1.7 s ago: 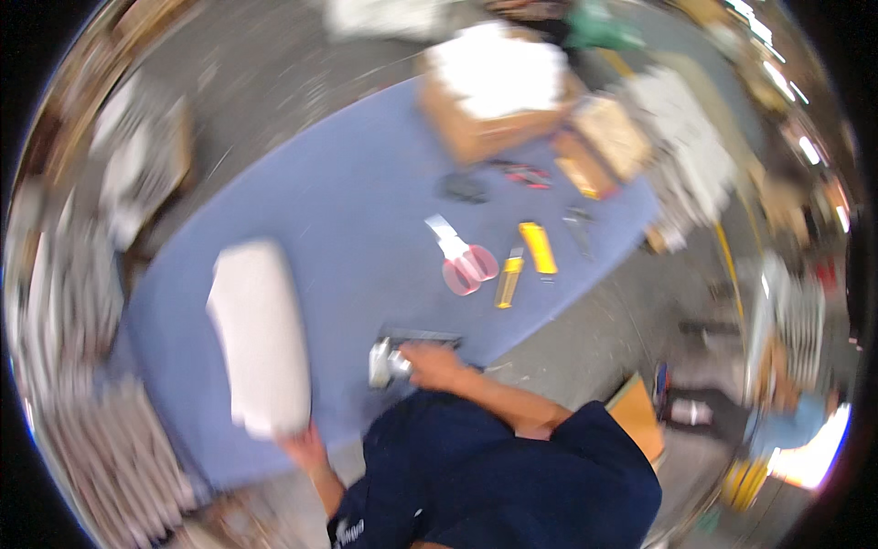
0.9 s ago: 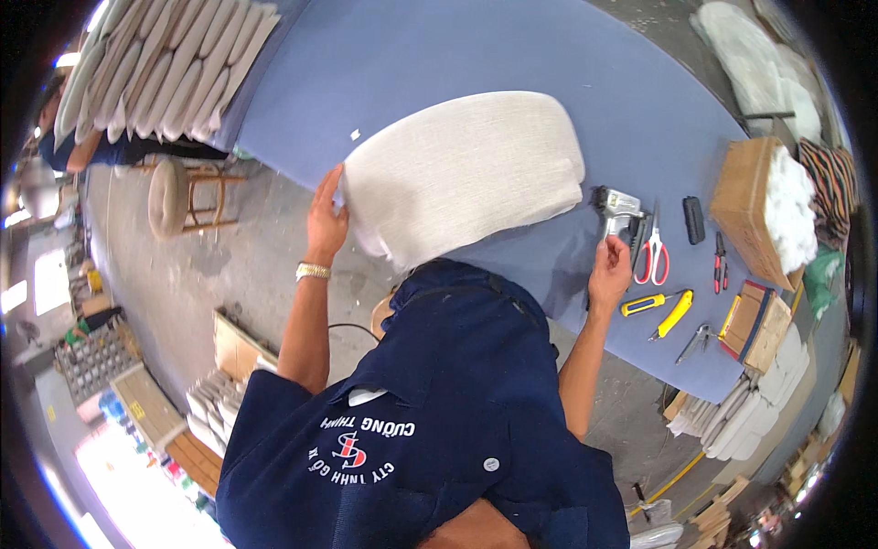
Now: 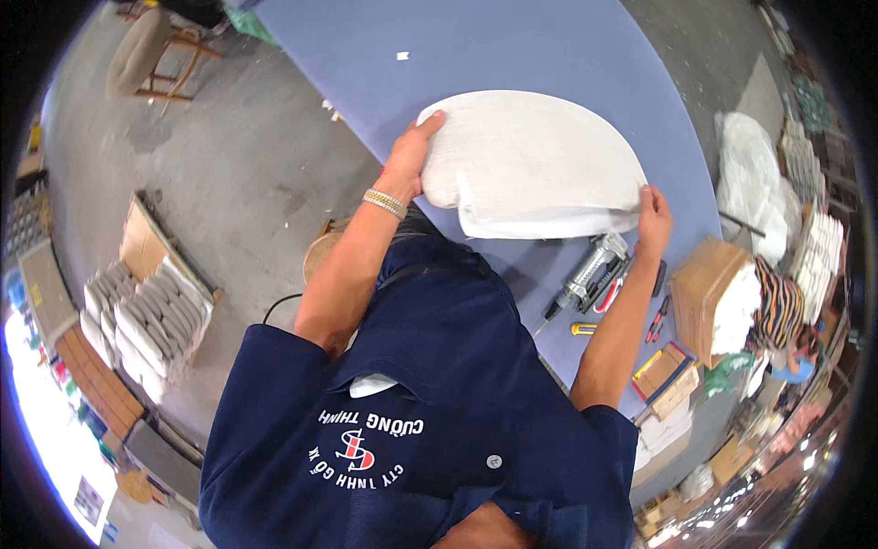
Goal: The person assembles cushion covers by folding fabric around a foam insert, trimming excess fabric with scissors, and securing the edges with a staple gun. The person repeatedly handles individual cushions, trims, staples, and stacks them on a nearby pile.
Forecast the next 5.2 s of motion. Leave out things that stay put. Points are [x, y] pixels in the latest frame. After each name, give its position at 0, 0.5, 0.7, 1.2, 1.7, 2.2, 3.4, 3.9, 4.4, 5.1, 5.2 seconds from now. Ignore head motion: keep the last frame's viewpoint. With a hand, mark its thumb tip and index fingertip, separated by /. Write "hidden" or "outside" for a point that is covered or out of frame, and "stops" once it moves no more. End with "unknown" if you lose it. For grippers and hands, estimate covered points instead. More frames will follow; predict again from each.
light grey fabric-covered cushion: [530, 162] [536, 175] [536, 182] [544, 167] [553, 159] [537, 169] [543, 156] [549, 151] [547, 153] [546, 146] [545, 143]
left hand: [440, 111]/[447, 117] [449, 137]/[456, 139] [449, 155]/[456, 157] [449, 187]/[445, 157] [459, 196]/[453, 160] [462, 222]/[443, 171] [474, 207]/[454, 157] [463, 187]/[456, 152] [464, 190]/[457, 150] [459, 189]/[432, 141] [456, 184]/[431, 143]
right hand: [645, 187]/[647, 185] [510, 225]/[490, 249] [502, 233]/[492, 280] [480, 192]/[470, 224] [468, 188]/[461, 211] [476, 207]/[472, 243] [488, 190]/[491, 222] [477, 174]/[475, 209] [473, 184]/[473, 215] [464, 187]/[467, 205] [461, 183]/[464, 200]

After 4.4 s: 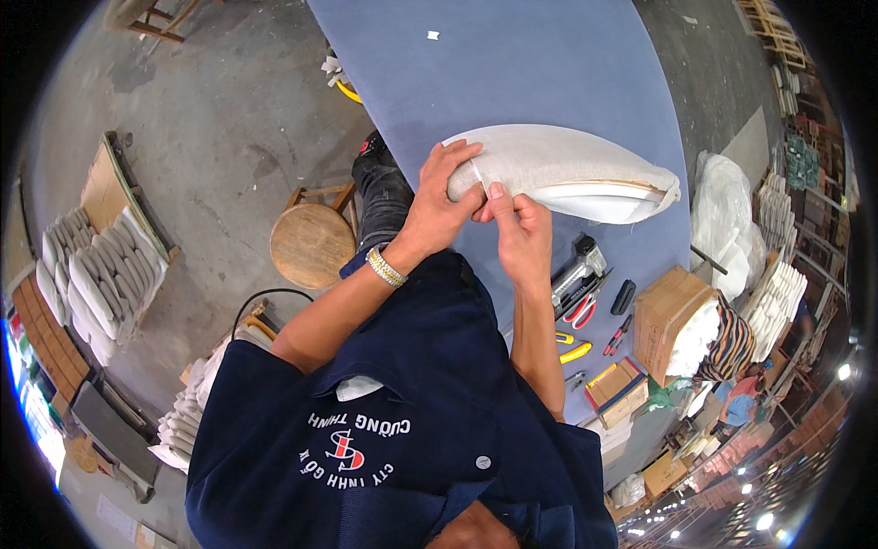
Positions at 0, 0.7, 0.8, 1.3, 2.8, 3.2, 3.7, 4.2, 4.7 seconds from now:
silver pneumatic staple gun: [578, 273] [578, 273] [578, 273] [578, 273] [578, 273] [578, 273] [571, 273] [549, 286] [521, 271]
light grey fabric-covered cushion: [562, 170] [562, 163] [562, 159] [572, 152] [575, 147] [578, 153] [579, 174] stops
left hand: [475, 189]/[477, 147] [475, 188]/[455, 133] [472, 182]/[453, 134] [478, 188]/[459, 142] [468, 173]/[461, 137] [470, 179]/[466, 138] [482, 203]/[482, 156] [490, 215]/[494, 164] [476, 223]/[501, 166]
right hand: [493, 187]/[482, 217] [482, 187]/[479, 206] [480, 183]/[476, 200] [491, 178]/[489, 202] [473, 190]/[462, 183] [481, 209]/[481, 198] [556, 275]/[588, 274] [525, 289]/[543, 273] [494, 283]/[509, 262]

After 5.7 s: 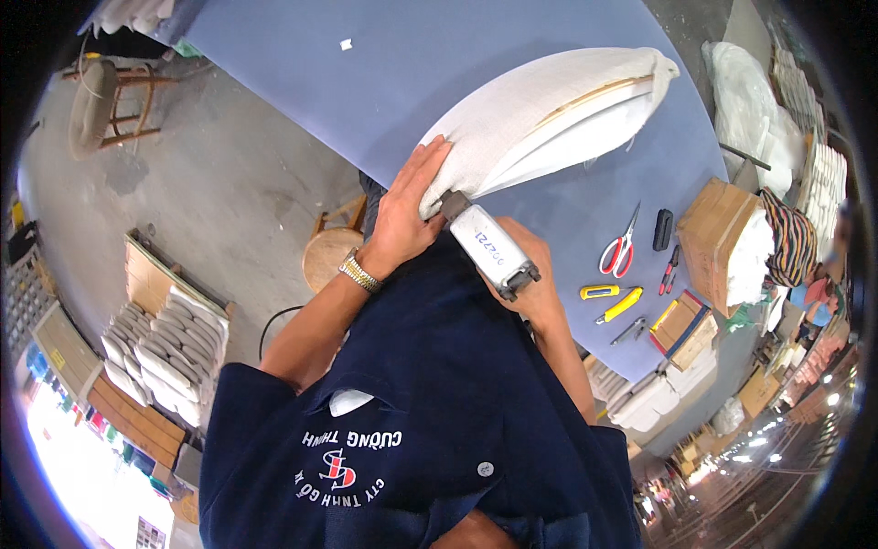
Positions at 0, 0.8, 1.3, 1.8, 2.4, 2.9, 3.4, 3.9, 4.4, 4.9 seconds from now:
silver pneumatic staple gun: [490, 248] [566, 231] stops
light grey fabric-covered cushion: [546, 121] [549, 127] [535, 120] [434, 165] [454, 161] [480, 153] [498, 149] [435, 155] [478, 145] [488, 81]
left hand: [443, 212]/[448, 144] [459, 209]/[460, 152] [387, 177]/[395, 122] [246, 222]/[275, 162] [423, 235]/[493, 167] [459, 209]/[538, 178] [461, 201]/[537, 180] [388, 108]/[404, 91] [449, 78]/[431, 84] [435, 80]/[453, 30]
right hand: [476, 263]/[479, 226] [633, 114]/[663, 112] [649, 127]/[633, 122] [534, 210]/[546, 206] [505, 200]/[511, 220] [537, 194]/[531, 207] [544, 196]/[533, 205] [557, 206]/[544, 214] [604, 232]/[584, 237] [554, 147]/[545, 144]

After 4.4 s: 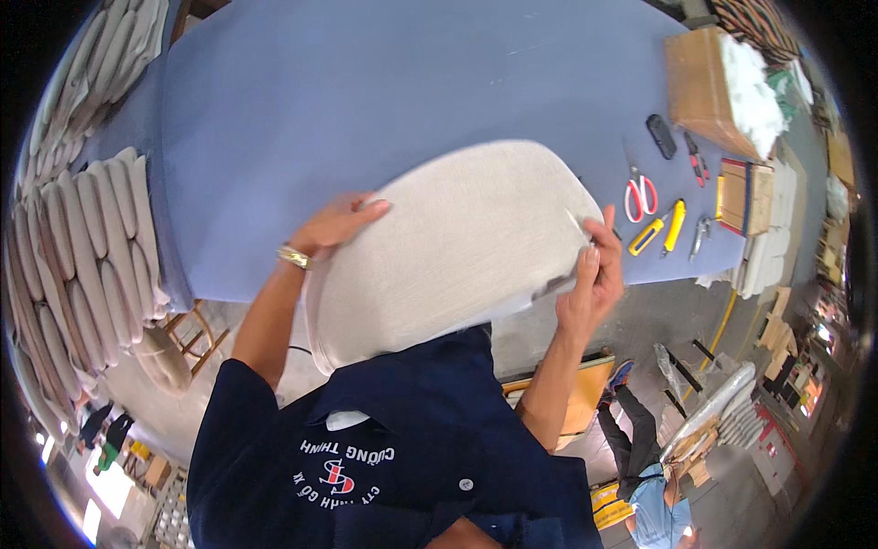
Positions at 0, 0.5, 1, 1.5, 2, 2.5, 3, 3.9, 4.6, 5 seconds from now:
light grey fabric-covered cushion: [450, 250] [417, 179] [453, 191] [464, 195] [450, 211] [447, 215] [408, 175] [385, 155] [401, 282] [411, 295]
left hand: [390, 207]/[385, 206] [380, 236]/[354, 180] [397, 281]/[370, 224] [463, 220]/[445, 144] [541, 134]/[517, 82] [516, 182]/[494, 115] [440, 122]/[433, 89] [350, 202]/[343, 199] [289, 287]/[289, 273] [420, 340]/[434, 271]
right hand: [591, 246]/[579, 258] [513, 168]/[506, 168] [524, 164]/[506, 160] [511, 163]/[494, 164] [509, 164]/[491, 167] [507, 171]/[489, 168] [488, 144]/[483, 157] [473, 114]/[474, 114] [473, 282]/[483, 283] [495, 282]/[494, 279]

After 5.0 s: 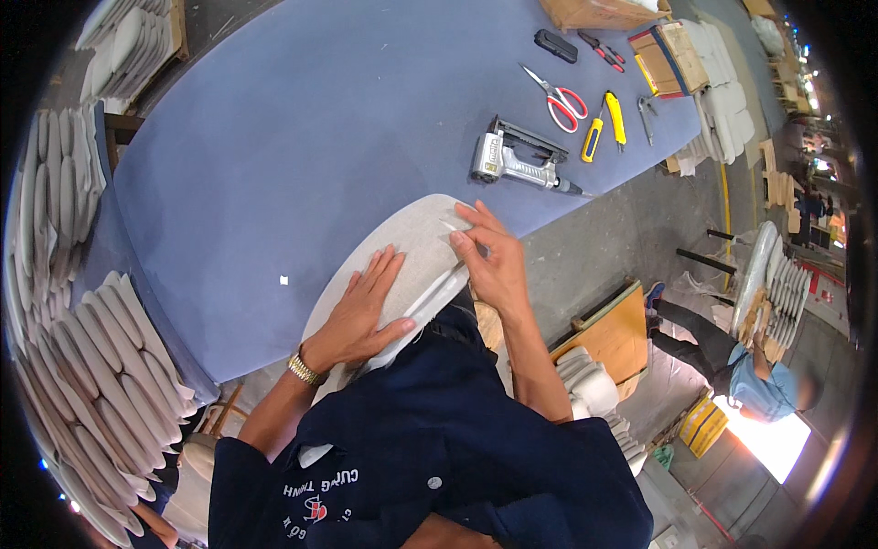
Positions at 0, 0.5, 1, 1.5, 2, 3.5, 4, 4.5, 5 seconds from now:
light grey fabric-covered cushion: [384, 285] [388, 273] [398, 264] [401, 264] [400, 262] [390, 268] [386, 275] [401, 263] [416, 268]
left hand: [411, 325]/[397, 257] [418, 289]/[442, 223] [406, 287]/[445, 220] [405, 292]/[446, 234] [411, 289]/[444, 239] [427, 280]/[456, 235] [423, 280]/[460, 232] [435, 224]/[445, 160] [458, 185]/[430, 150]
right hand: [452, 238]/[454, 238] [462, 225]/[459, 232] [463, 225]/[463, 241] [453, 235]/[457, 242] [458, 229]/[461, 242] [474, 229]/[470, 240] [481, 229]/[473, 242] [472, 162]/[474, 178] [457, 167]/[459, 180]

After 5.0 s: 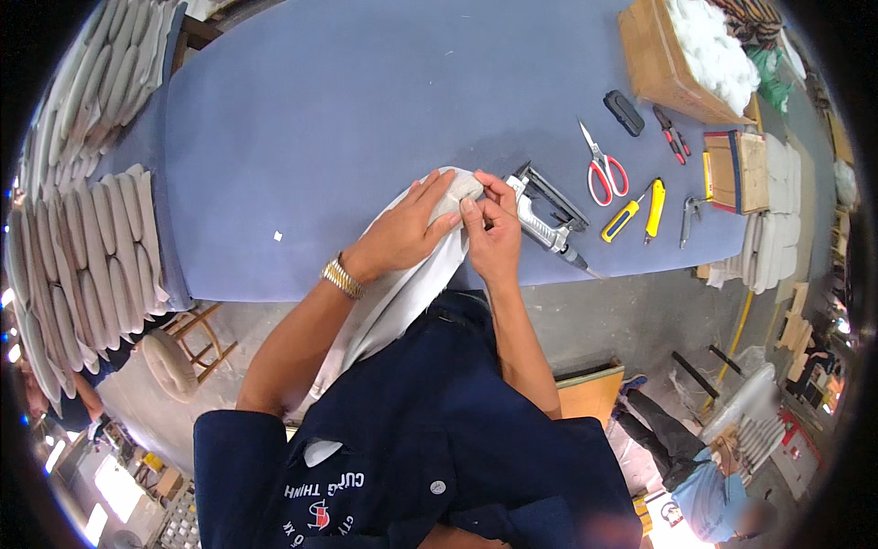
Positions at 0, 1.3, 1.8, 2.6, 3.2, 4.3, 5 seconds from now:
silver pneumatic staple gun: [545, 213] [531, 208] [513, 246] [511, 248] [499, 246] stops
light grey fabric-covered cushion: [388, 279] [411, 243] [406, 247] [412, 235] [407, 258] [411, 250] [414, 249]
left hand: [458, 218]/[450, 173] [458, 213]/[448, 166] [452, 219]/[450, 167] [449, 238]/[455, 173] [453, 232]/[440, 164] [438, 235]/[438, 167] [447, 223]/[450, 177]
right hand: [465, 200]/[464, 213] [517, 226]/[531, 188] [499, 259]/[504, 208] [497, 257]/[495, 209] [485, 255]/[490, 210] [482, 261]/[487, 213] [484, 255]/[494, 208]

